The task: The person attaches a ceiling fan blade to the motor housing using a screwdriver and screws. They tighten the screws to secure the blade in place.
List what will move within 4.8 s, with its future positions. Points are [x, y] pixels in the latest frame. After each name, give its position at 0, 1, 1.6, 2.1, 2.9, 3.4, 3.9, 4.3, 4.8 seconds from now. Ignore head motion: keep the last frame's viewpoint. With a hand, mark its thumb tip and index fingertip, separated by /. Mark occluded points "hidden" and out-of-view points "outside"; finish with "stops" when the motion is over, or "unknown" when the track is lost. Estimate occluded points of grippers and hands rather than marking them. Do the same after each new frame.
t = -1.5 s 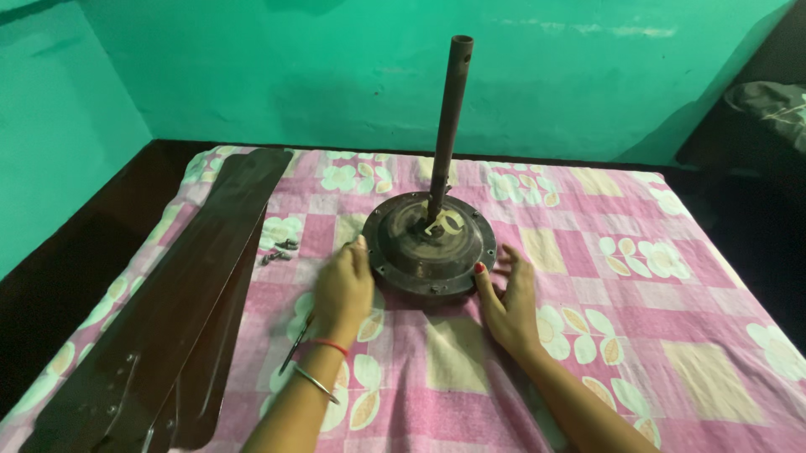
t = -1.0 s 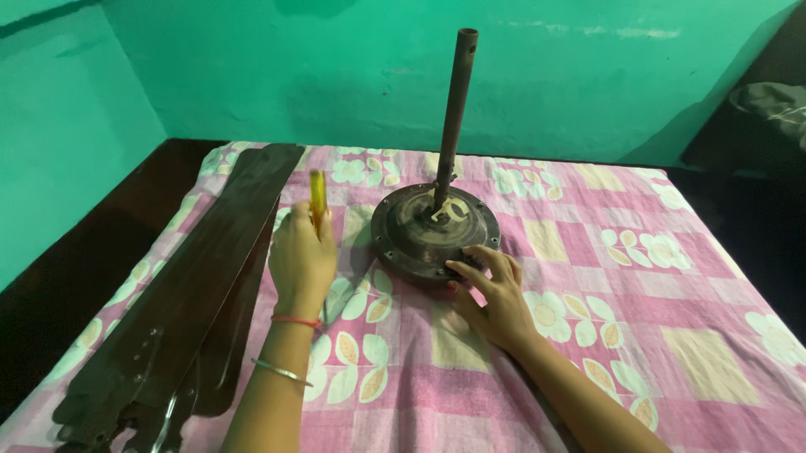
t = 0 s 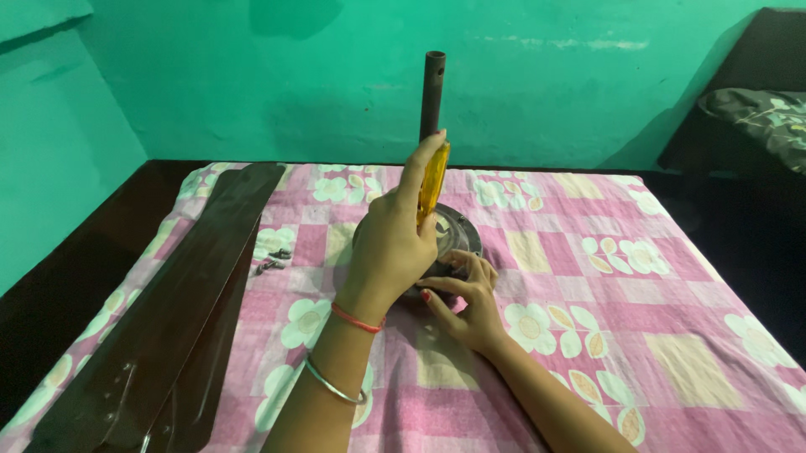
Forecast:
left hand: [433, 216]/[433, 135] [454, 217]/[443, 136] [445, 218]/[430, 137] [451, 224]/[448, 145] [452, 223]/[443, 144] [448, 213]/[441, 141] [445, 211]/[437, 140] [452, 215]/[442, 144] [448, 214]/[440, 147]

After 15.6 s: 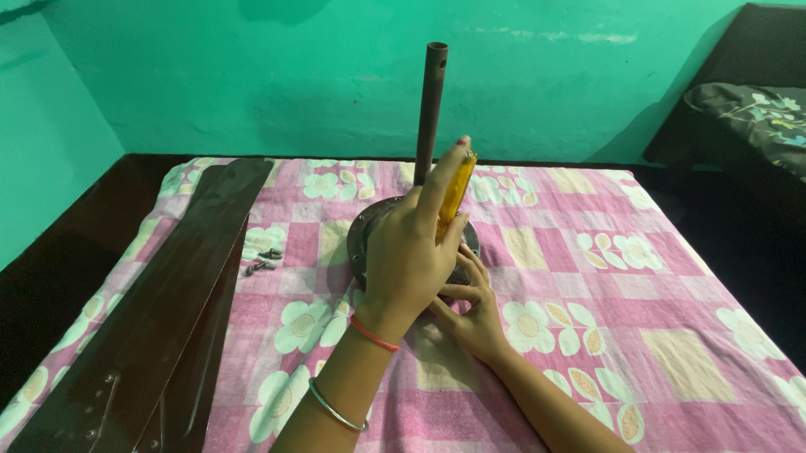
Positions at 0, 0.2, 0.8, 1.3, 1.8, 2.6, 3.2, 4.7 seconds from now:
left hand: [466, 216]/[457, 143] [463, 215]/[464, 143] [465, 213]/[459, 145] [458, 213]/[452, 146] [461, 213]/[437, 141] [456, 208]/[445, 137] [467, 215]/[456, 146] [471, 189]/[473, 128]

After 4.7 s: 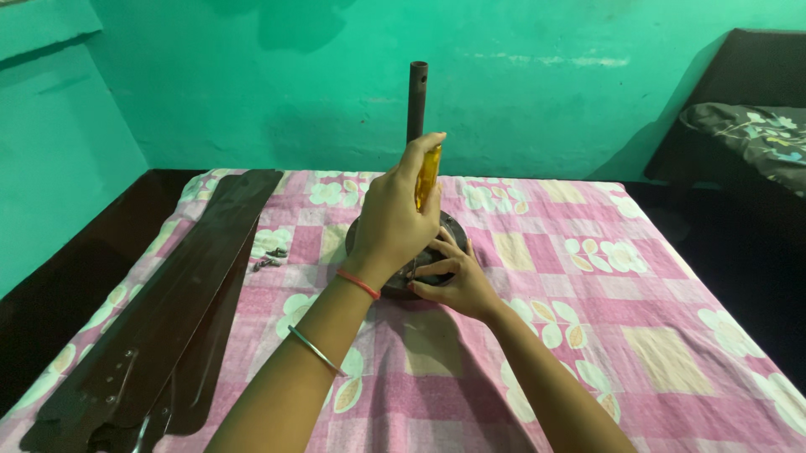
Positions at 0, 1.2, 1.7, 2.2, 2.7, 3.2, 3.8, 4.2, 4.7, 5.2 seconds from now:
left hand: [443, 183]/[441, 129] [443, 185]/[446, 128] [457, 175]/[456, 129] [455, 180]/[452, 140] [457, 193]/[449, 152] [447, 188]/[448, 133] [449, 190]/[446, 148] [443, 180]/[434, 124] [440, 183]/[431, 140] [440, 183]/[436, 138]

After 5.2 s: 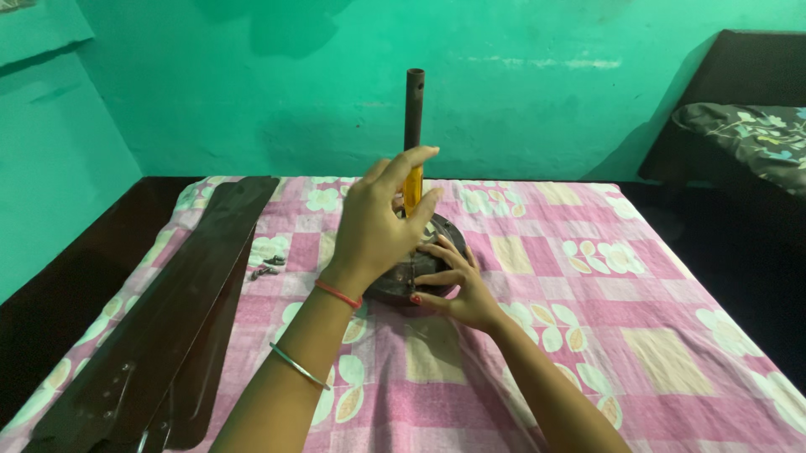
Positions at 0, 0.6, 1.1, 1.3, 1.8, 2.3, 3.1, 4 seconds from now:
yellow-handled screwdriver: [413, 214] [419, 211] [426, 210] [426, 216] [429, 208] [426, 213] [426, 209] [370, 279]
left hand: [438, 191]/[434, 146] [450, 193]/[438, 152] [453, 193]/[440, 141] [450, 186]/[446, 141] [459, 192]/[452, 143] [447, 191]/[439, 141] [447, 186]/[449, 137] [373, 244]/[342, 232]
right hand: [417, 304]/[414, 287] [422, 305]/[420, 283] [422, 307]/[420, 285] [422, 306]/[420, 284] [423, 306]/[421, 284] [423, 305]/[421, 282] [424, 304]/[423, 284] [433, 309]/[422, 283]

